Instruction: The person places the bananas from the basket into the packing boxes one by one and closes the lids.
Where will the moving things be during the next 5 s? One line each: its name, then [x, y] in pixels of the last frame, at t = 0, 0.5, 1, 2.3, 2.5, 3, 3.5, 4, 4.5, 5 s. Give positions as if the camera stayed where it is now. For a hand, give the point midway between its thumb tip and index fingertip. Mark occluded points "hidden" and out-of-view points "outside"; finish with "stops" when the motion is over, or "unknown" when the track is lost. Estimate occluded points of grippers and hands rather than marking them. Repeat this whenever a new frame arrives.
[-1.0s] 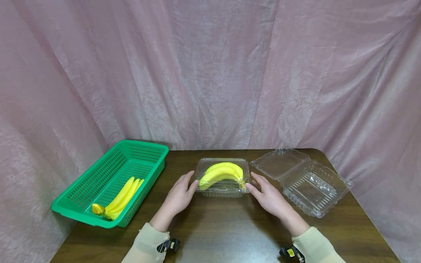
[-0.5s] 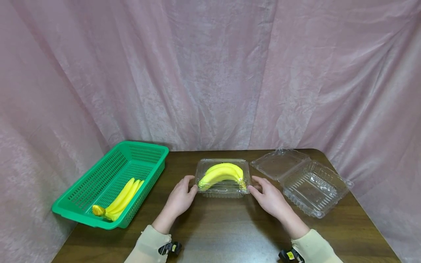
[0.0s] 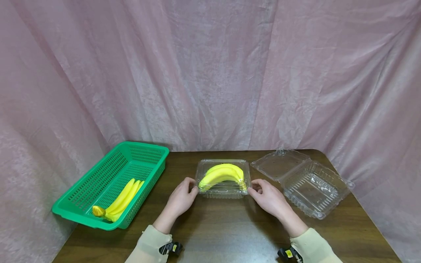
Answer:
left hand: [194, 185] [195, 188] [193, 192] [194, 192] [194, 192] [193, 185] [193, 177] [198, 177] [204, 181] [206, 184]
right hand: [247, 185] [247, 189] [247, 193] [248, 194] [249, 194] [248, 188] [250, 178] [246, 180] [243, 185] [239, 190]

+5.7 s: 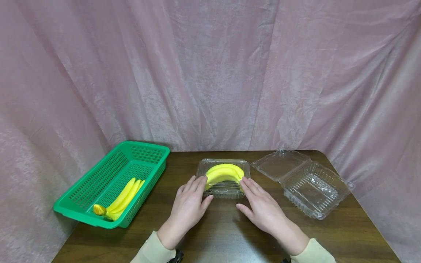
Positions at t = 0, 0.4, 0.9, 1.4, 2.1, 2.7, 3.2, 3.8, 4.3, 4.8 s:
clear plastic clamshell box with bananas: [224, 178] [223, 177] [222, 176] [218, 174] [211, 170] [205, 168] [200, 165] stops
left hand: [208, 186] [208, 188] [207, 187] [204, 184] [198, 181] [192, 177] [188, 174] [186, 171] stops

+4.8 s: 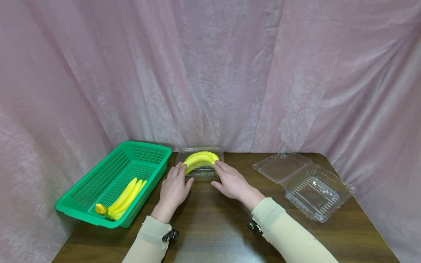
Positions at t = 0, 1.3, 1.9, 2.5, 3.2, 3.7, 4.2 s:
left hand: [188, 171] [198, 173] [214, 178] [228, 180] [250, 189] [266, 196] [281, 203]
right hand: [211, 173] [230, 182] [246, 189] [262, 190] [280, 192] [290, 193] [302, 197]

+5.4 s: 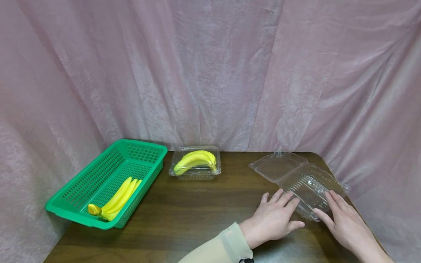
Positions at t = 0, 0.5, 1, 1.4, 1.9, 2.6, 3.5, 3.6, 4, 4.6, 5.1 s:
empty clear plastic clamshell box: [298, 183] [299, 183] [298, 183] [296, 182] [293, 182] [289, 182] [283, 182] [282, 182] [278, 182] [275, 182] [274, 182]
left hand: [299, 211] [300, 211] [299, 211] [295, 209] [290, 206] [281, 204] [269, 194] [269, 194] [264, 191] [259, 189] [256, 188]
right hand: [317, 198] [321, 201] [320, 202] [317, 204] [312, 206] [304, 211] [291, 218] [290, 218] [284, 220] [300, 198] [298, 198]

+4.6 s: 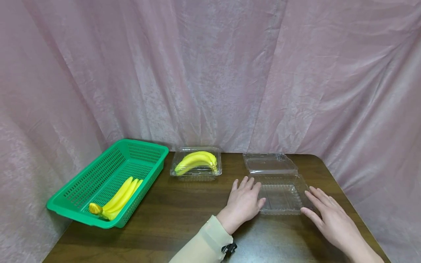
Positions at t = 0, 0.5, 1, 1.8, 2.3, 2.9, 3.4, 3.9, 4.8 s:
empty clear plastic clamshell box: [276, 183] [275, 183] [271, 184] [264, 184] [259, 185] [256, 185] stops
left hand: [260, 190] [256, 190] [252, 189] [243, 188] [237, 188] [234, 188] [233, 188] [233, 188] [229, 186]
right hand: [300, 200] [298, 200] [294, 199] [283, 196] [278, 196] [273, 195] [272, 194] unknown

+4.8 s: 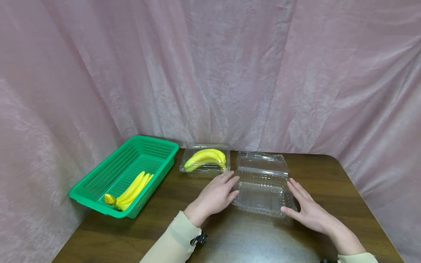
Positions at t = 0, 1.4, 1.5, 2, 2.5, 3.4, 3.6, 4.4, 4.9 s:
left hand: [236, 184] [183, 166] [179, 166] [168, 164] [160, 163] [149, 165] [145, 166] [143, 173] [144, 177]

